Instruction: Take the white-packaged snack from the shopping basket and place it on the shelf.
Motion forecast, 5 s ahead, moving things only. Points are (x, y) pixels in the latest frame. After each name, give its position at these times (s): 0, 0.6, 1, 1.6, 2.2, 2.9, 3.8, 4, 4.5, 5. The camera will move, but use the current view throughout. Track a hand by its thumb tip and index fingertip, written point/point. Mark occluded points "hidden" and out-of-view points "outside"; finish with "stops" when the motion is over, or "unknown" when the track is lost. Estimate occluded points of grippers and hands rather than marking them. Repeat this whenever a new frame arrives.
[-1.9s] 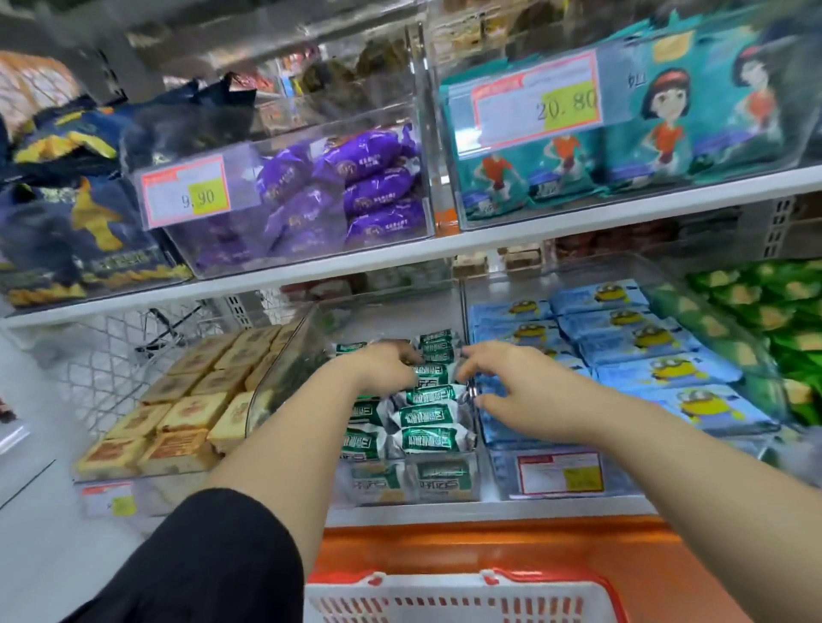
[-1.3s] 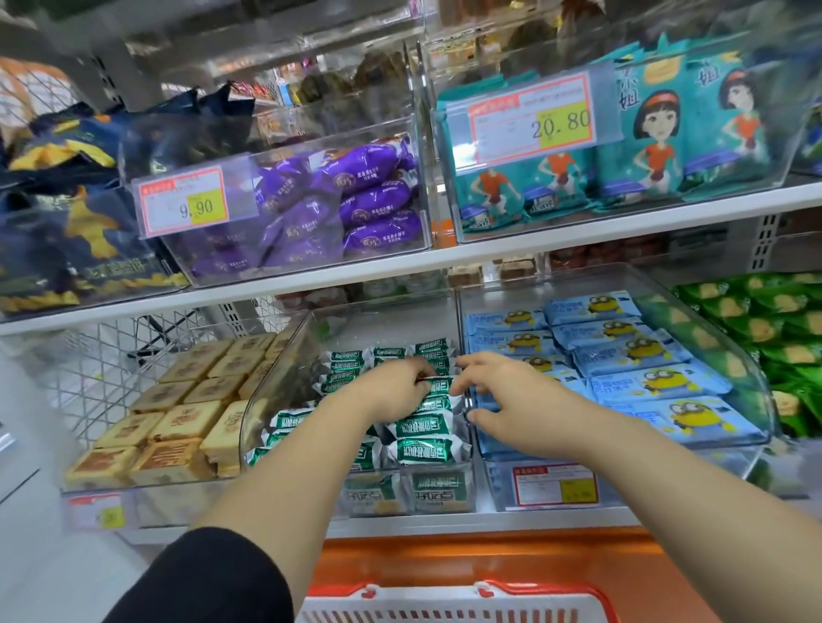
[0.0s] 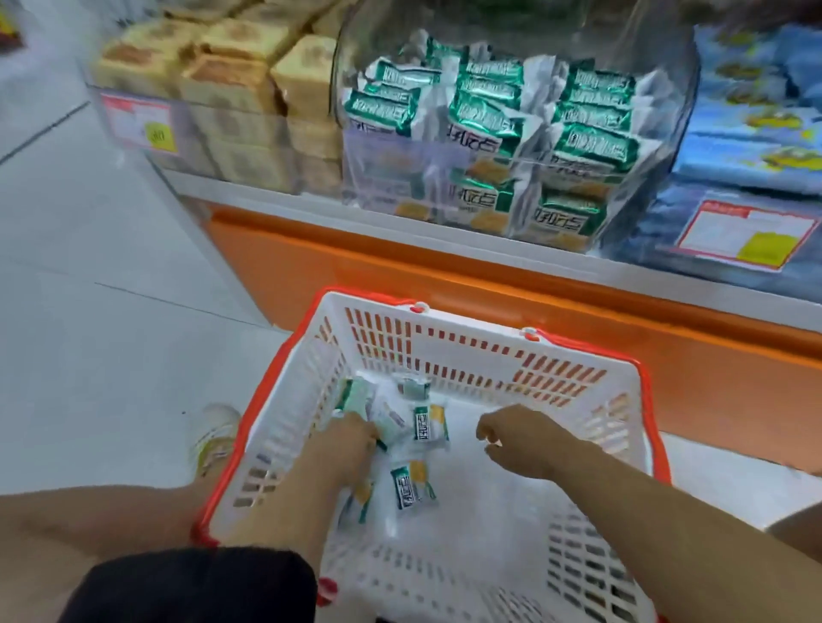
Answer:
white and green snack packet: hidden (375, 448) (450, 393) (523, 94) (422, 79) (412, 86) (418, 95) stops
left hand: (365, 452)/(371, 445) (377, 470)/(370, 425) (450, 418)/(465, 322) (384, 207)/(391, 109) (381, 225)/(395, 131) (387, 232)/(399, 143) (364, 238)/(384, 164) (369, 295)/(387, 267) (407, 441)/(408, 430) (443, 449)/(446, 444)
right hand: (485, 446)/(477, 436) (458, 454)/(455, 448) (448, 380)/(457, 361) (524, 127)/(544, 84) (422, 94)/(428, 72) (427, 95)/(432, 90) (405, 71)/(392, 60) (404, 231)/(395, 227) (467, 429)/(467, 422) (443, 427)/(443, 427)

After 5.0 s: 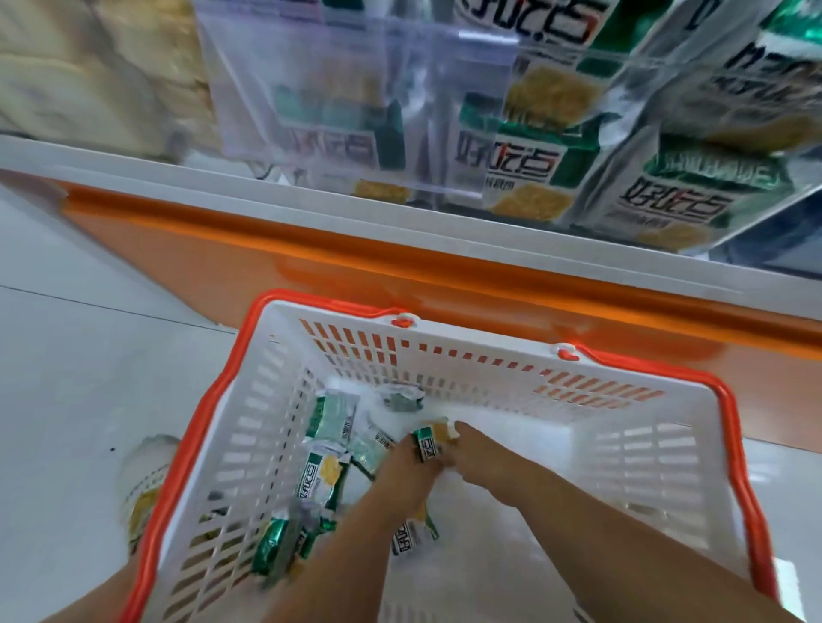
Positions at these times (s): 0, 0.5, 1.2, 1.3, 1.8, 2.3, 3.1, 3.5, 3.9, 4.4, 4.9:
white and green snack packet: (434, 441) (438, 455) hidden hidden outside outside stops
white and green snack packet: (414, 532) (414, 532) (414, 532) (414, 532) (414, 532) (414, 532) (414, 532) (427, 517) (458, 506) (600, 441) outside
left hand: (443, 468)/(446, 459) (442, 461)/(431, 413) (242, 32)/outside (300, 153)/outside (288, 170)/outside (277, 182)/outside (382, 507)/(370, 484) (424, 513)/(393, 495) (448, 508)/(447, 469) (512, 396)/(524, 242) (372, 198)/outside
right hand: (441, 442)/(440, 435) (447, 468)/(455, 404) unknown

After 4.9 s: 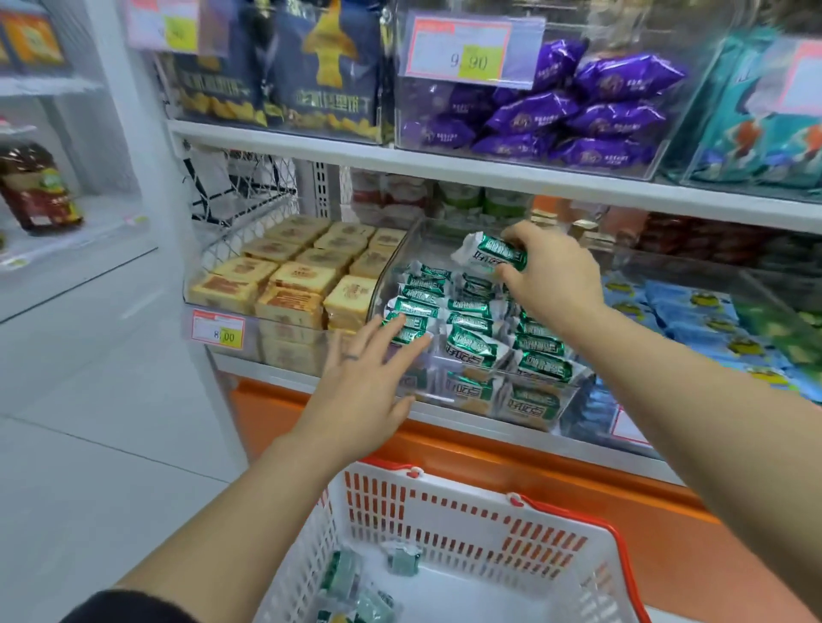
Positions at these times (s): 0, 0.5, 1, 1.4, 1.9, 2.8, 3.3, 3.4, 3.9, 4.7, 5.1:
white and green snack packet: (491, 254) (468, 290) (464, 294) (466, 295) (468, 294) (470, 289) (470, 289) (470, 289) (470, 289) (470, 289) hidden
white and green snack packet: (402, 559) (402, 559) (402, 559) (402, 559) (402, 559) (402, 559) (402, 559) (402, 559) (415, 558) (515, 460) (563, 261)
left hand: (415, 392)/(426, 327) (410, 389)/(423, 321) (457, 356)/(469, 316) (449, 363)/(456, 342) (458, 358)/(460, 340) (405, 383)/(424, 363) (369, 541)/(374, 527) (381, 544)/(374, 524) (396, 569)/(402, 575) (487, 430)/(492, 425) (499, 296)/(511, 286)
right hand: (499, 264)/(502, 236) (482, 294)/(475, 290) (458, 303)/(455, 285) (462, 304)/(457, 285) (464, 306)/(459, 284) (475, 323)/(467, 317) (443, 549)/(434, 537) (448, 557)/(444, 541) (458, 573)/(456, 562) (505, 459)/(495, 448) (559, 269)/(563, 239)

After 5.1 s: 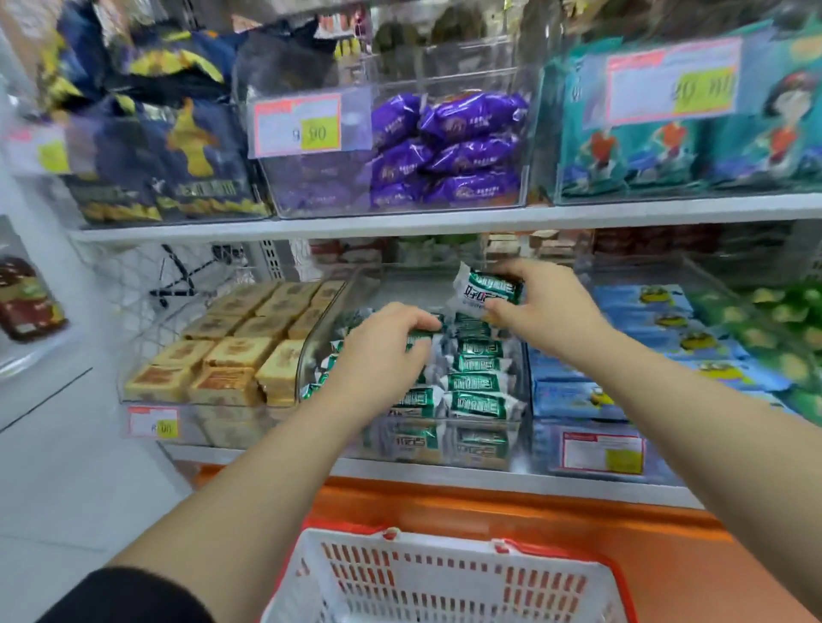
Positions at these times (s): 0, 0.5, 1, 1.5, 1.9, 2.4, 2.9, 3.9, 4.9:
white and green snack packet: (485, 290) (470, 315) (475, 315) (471, 323) (472, 322) (492, 314) (492, 314) (492, 314) hidden
white and green snack packet: outside outside outside outside outside outside outside (400, 620) (419, 284)
left hand: (427, 337)/(440, 324) (457, 344)/(462, 330) (456, 332)/(467, 331) (494, 372)/(485, 337) (494, 369)/(481, 335) (427, 440)/(437, 415) outside outside/(423, 608) (363, 369)/(380, 337)
right hand: (482, 300)/(486, 268) (485, 323)/(472, 320) (502, 323)/(496, 336) (497, 319)/(480, 332) (498, 320)/(465, 326) (503, 394)/(486, 392) (442, 607)/(430, 603) outside/(438, 606) (430, 291)/(433, 262)

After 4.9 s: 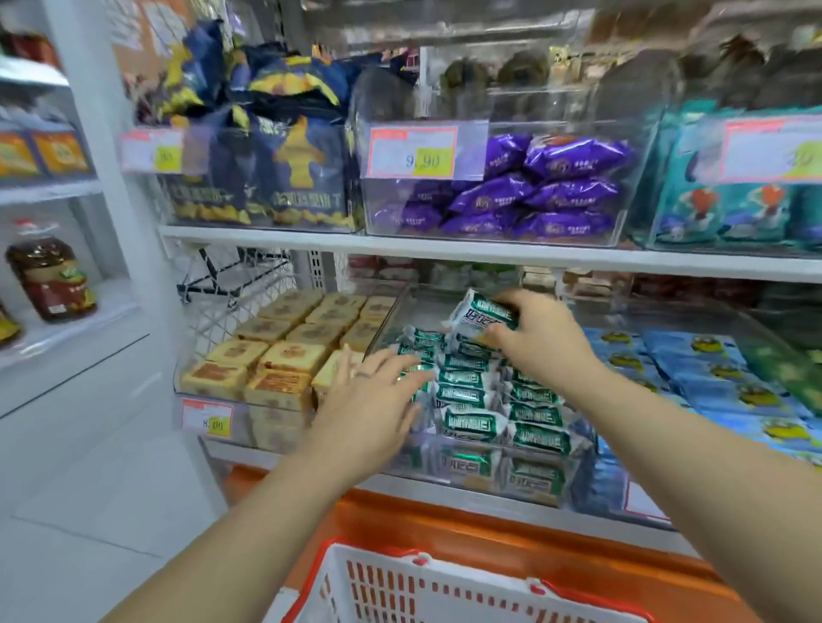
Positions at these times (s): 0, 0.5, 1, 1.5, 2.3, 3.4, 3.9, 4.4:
white and green snack packet: (480, 319) (453, 351) (453, 352) (452, 348) (448, 357) (448, 431) stops
left hand: (420, 399)/(437, 367) (430, 393)/(436, 367) (462, 428)/(470, 413) (425, 418)/(477, 399) (465, 433)/(473, 387) outside outside outside/(474, 615)
right hand: (488, 326)/(490, 297) (467, 356)/(467, 356) (454, 359)/(454, 344) (466, 356)/(465, 356) (456, 367)/(448, 340) outside outside outside

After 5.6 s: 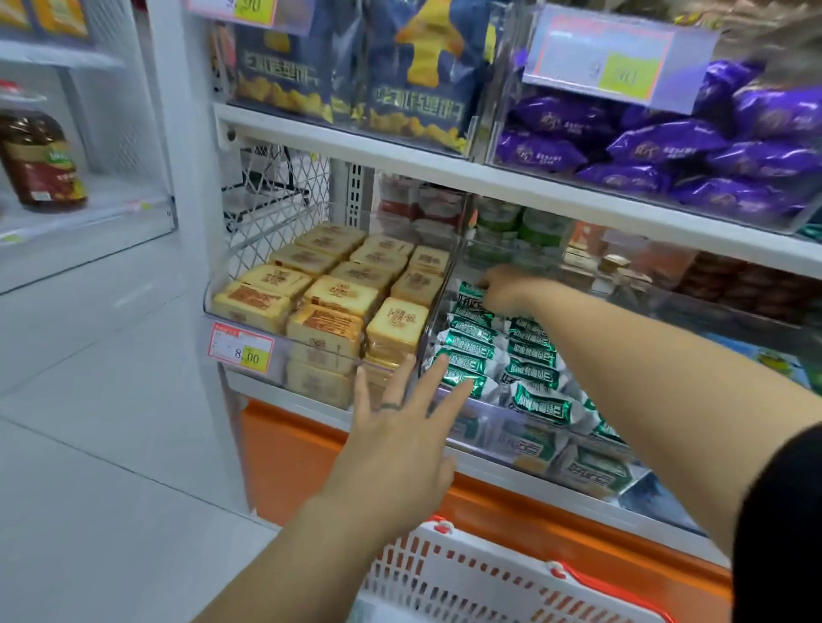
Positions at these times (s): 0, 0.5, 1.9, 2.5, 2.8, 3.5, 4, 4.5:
white and green snack packet: (363, 615) (363, 615) (363, 615) (363, 615) (363, 615) (363, 615) outside outside
left hand: (458, 446)/(471, 368) (453, 434)/(471, 359) (447, 442)/(466, 363) (436, 436)/(460, 364) (436, 458)/(465, 418) outside outside/(372, 618) outside/(470, 619)
right hand: (494, 302)/(484, 294) (467, 316)/(473, 283) (476, 305)/(467, 295) (485, 300)/(489, 289) (522, 363)/(504, 348) outside outside (483, 621)/(473, 570)

